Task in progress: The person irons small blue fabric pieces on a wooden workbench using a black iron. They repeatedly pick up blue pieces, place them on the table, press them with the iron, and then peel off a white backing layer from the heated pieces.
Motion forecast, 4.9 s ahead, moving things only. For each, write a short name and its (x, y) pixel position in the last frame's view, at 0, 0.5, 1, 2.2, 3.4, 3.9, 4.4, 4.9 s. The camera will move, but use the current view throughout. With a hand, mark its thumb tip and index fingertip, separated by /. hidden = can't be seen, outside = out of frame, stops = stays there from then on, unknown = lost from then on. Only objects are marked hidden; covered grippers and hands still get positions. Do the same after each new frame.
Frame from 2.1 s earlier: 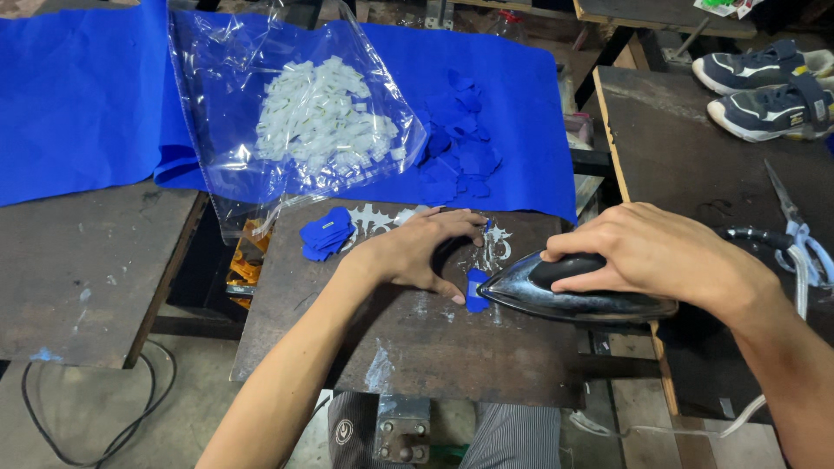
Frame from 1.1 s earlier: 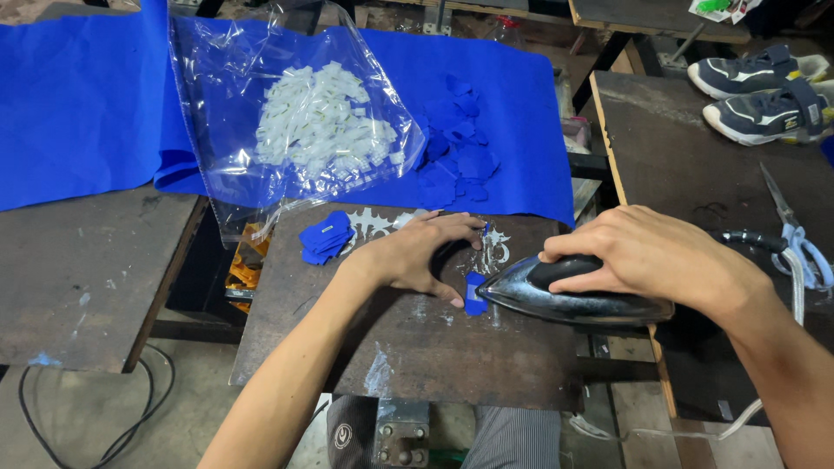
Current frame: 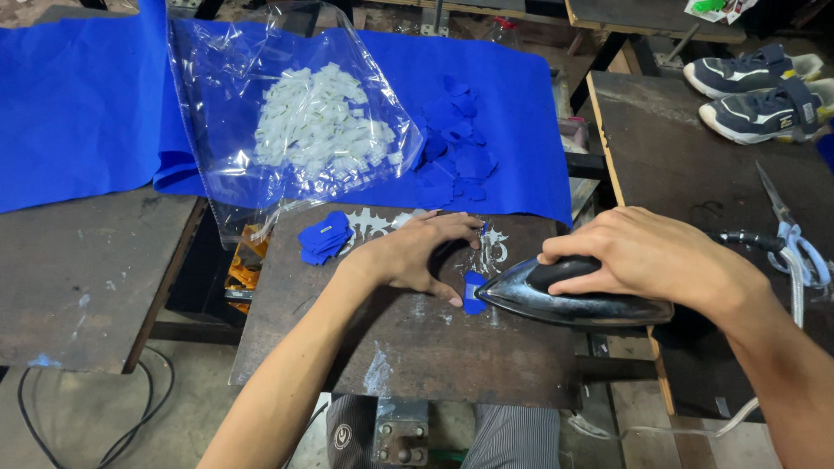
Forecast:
black clothes iron: (577, 292) (583, 292) (725, 221) (766, 230) stops
small blue fabric piece: (474, 293) (474, 293) (474, 293) (474, 293) (477, 298) (481, 251) (490, 245) (496, 238)
translucent white backing film: (473, 292) (473, 292) (473, 292) (473, 292) (476, 296) (481, 251) (492, 243) (494, 236)
left hand: (458, 309)/(476, 252) (459, 309)/(477, 251) (460, 311)/(475, 262) (463, 312)/(473, 275) (462, 312)/(471, 278) (494, 284)/(504, 225) (492, 252)/(498, 206) (500, 251)/(499, 236)
right hand: (551, 293)/(552, 269) (560, 292)/(562, 270) (733, 192)/(769, 184) outside (485, 284)/(481, 278) (506, 256)/(504, 246) stops

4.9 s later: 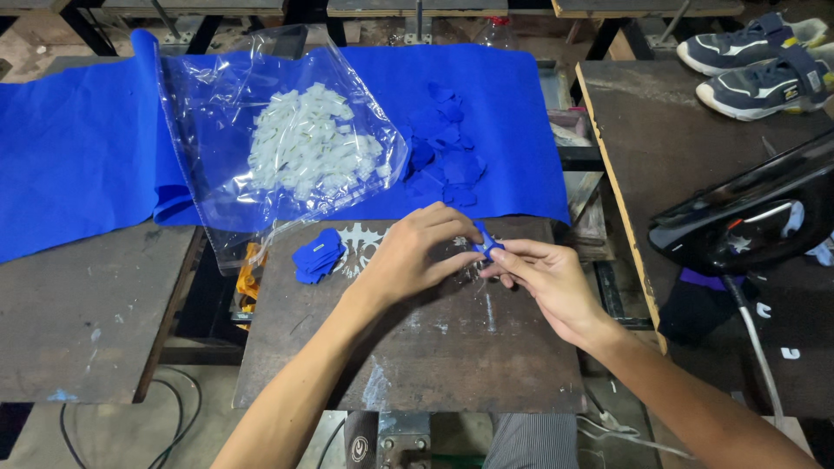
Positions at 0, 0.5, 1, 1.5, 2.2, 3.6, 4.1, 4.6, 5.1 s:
small blue fabric piece: (486, 244) (485, 252) (481, 243) (480, 246) (480, 254) (401, 248) (311, 254) stops
translucent white backing film: (485, 241) (480, 245) (447, 229) hidden hidden hidden hidden hidden hidden
left hand: (483, 258)/(481, 244) (480, 252)/(481, 243) (448, 229)/(446, 224) (400, 228)/(403, 223) (476, 259)/(467, 267) (395, 252)/(395, 246) (311, 242)/(307, 243) (343, 217)/(346, 213) (337, 190)/(334, 168)
right hand: (496, 256)/(489, 247) (493, 257)/(486, 246) (497, 257)/(490, 247) (495, 256)/(491, 246) (488, 267)/(486, 250) stops

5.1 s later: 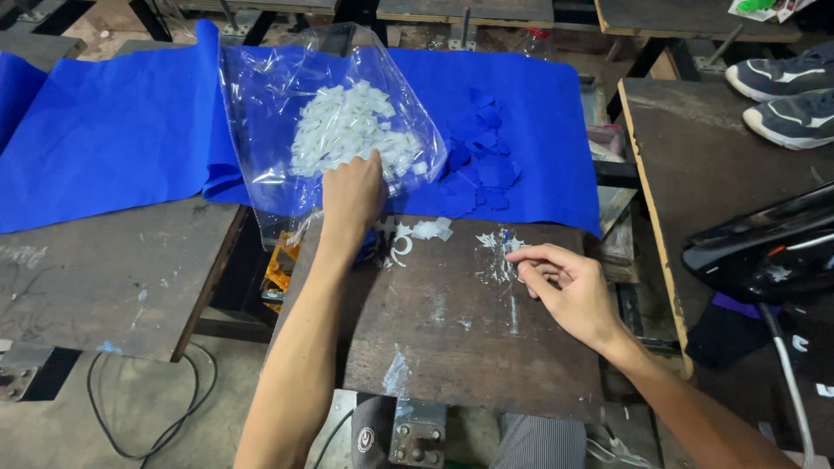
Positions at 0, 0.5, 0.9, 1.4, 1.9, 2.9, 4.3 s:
translucent white transfer label: hidden hidden hidden hidden hidden (462, 204) (479, 205)
left hand: (375, 183)/(374, 161) (375, 179)/(369, 178) (380, 172)/(378, 169) (381, 176)/(381, 174) (389, 183)/(391, 183) (466, 210)/(459, 204) (475, 205)/(478, 192)
right hand: (524, 269)/(512, 259) (523, 270)/(511, 259) (525, 271)/(512, 260) (525, 269)/(514, 259) (525, 269)/(513, 260) (511, 218)/(502, 209) (508, 270)/(491, 264)

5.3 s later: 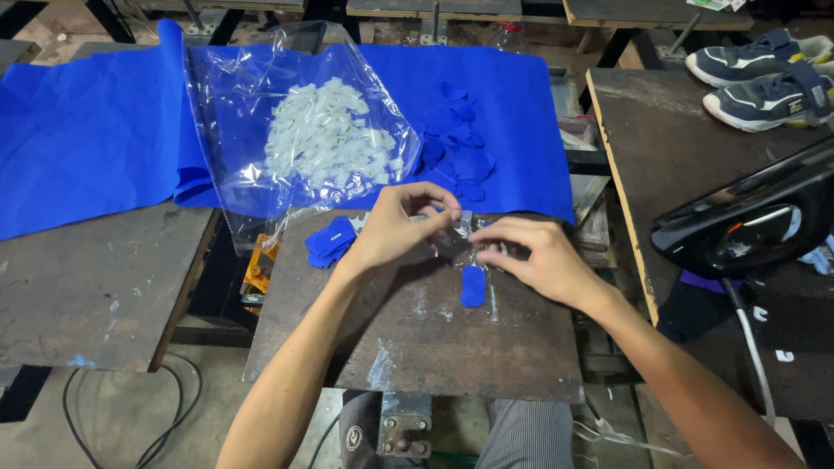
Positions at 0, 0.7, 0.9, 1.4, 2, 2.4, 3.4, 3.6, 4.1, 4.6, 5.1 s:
translucent white transfer label: (463, 221) (477, 245) (477, 250) (473, 280) stops
left hand: (454, 219)/(457, 209) (468, 249)/(474, 239) (458, 258)/(466, 251) (465, 303)/(467, 264) (471, 310)/(469, 267) (469, 310)/(467, 266) (466, 311)/(472, 267) (467, 311)/(472, 267) (466, 311)/(472, 267) (466, 311)/(472, 266) (462, 305)/(463, 272)
right hand: (474, 256)/(467, 237) (485, 253)/(482, 230) (488, 256)/(484, 239) (478, 280)/(471, 271) (477, 280)/(471, 276) stops

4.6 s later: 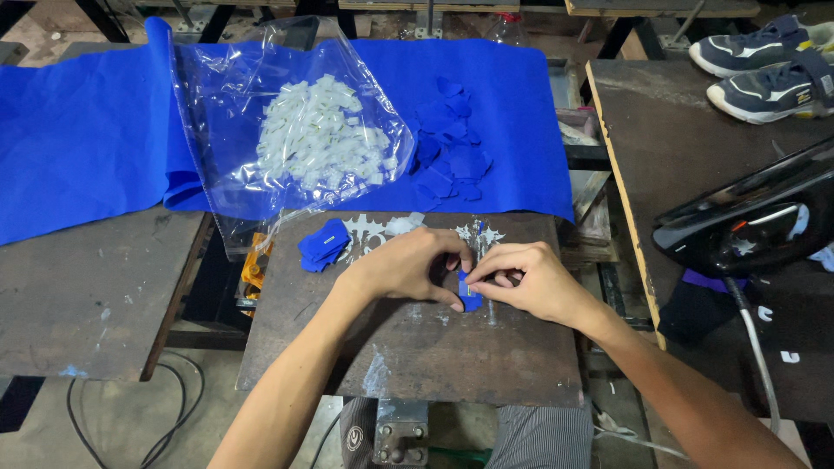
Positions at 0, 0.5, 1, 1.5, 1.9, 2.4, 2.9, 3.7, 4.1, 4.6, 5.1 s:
left hand: (463, 315)/(469, 269) (458, 309)/(460, 274) (459, 307)/(457, 277) stops

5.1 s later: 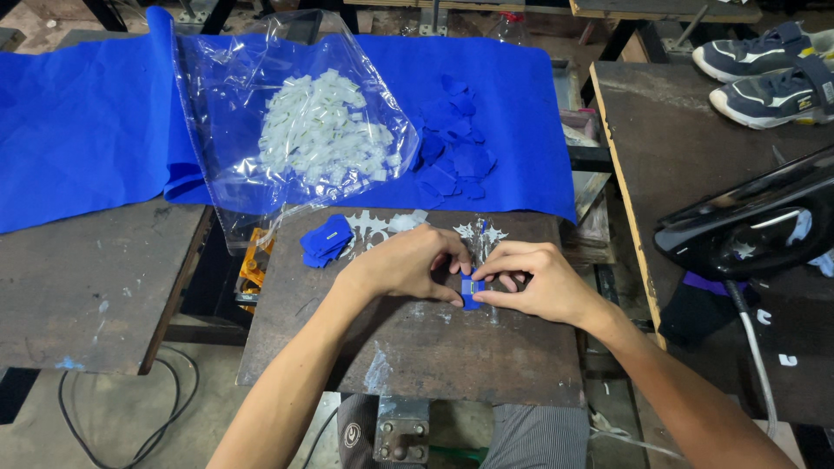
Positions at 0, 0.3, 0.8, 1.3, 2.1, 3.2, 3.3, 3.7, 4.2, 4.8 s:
black clothes iron: (753, 221) (753, 221) (753, 221) (768, 218) (689, 268) (560, 289) stops
right hand: (476, 295)/(474, 281) (476, 295)/(473, 280) (531, 236)/(523, 233) (814, 229)/outside (674, 240)/(691, 186) (552, 288)/(553, 253) stops

